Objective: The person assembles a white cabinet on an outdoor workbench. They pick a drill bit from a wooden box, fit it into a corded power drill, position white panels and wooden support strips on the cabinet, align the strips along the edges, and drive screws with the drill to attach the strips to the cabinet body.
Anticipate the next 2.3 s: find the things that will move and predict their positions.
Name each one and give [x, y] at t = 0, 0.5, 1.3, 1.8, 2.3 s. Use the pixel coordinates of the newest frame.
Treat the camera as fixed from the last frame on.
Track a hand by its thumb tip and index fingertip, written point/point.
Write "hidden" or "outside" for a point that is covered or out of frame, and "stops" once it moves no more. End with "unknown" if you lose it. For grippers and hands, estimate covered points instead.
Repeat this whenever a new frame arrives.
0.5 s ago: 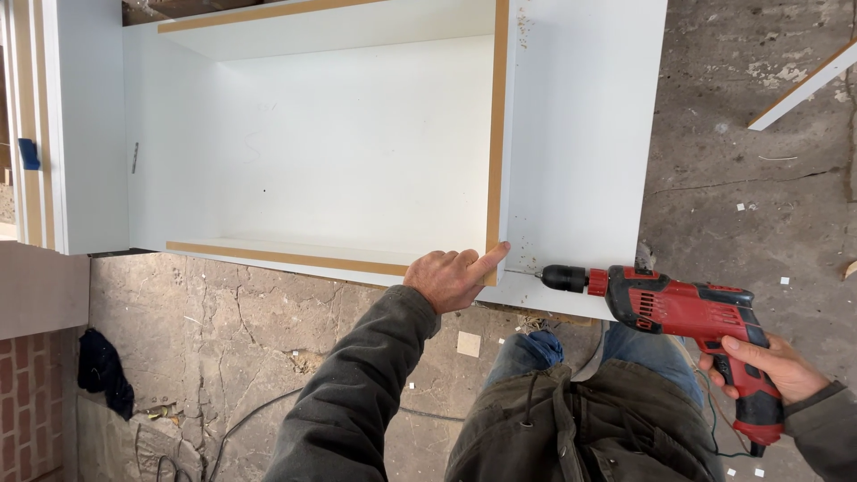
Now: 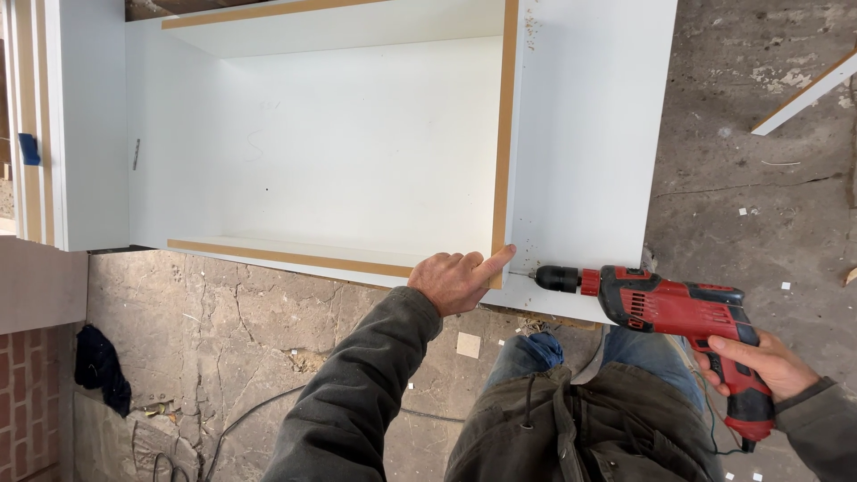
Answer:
red and black corded power drill: [678, 309] [671, 302] [689, 308] [661, 313] [653, 318]
right hand: [716, 338]/[694, 337] [705, 329]/[694, 336] [728, 331]/[706, 325] [694, 339]/[678, 344] [684, 344]/[672, 345]

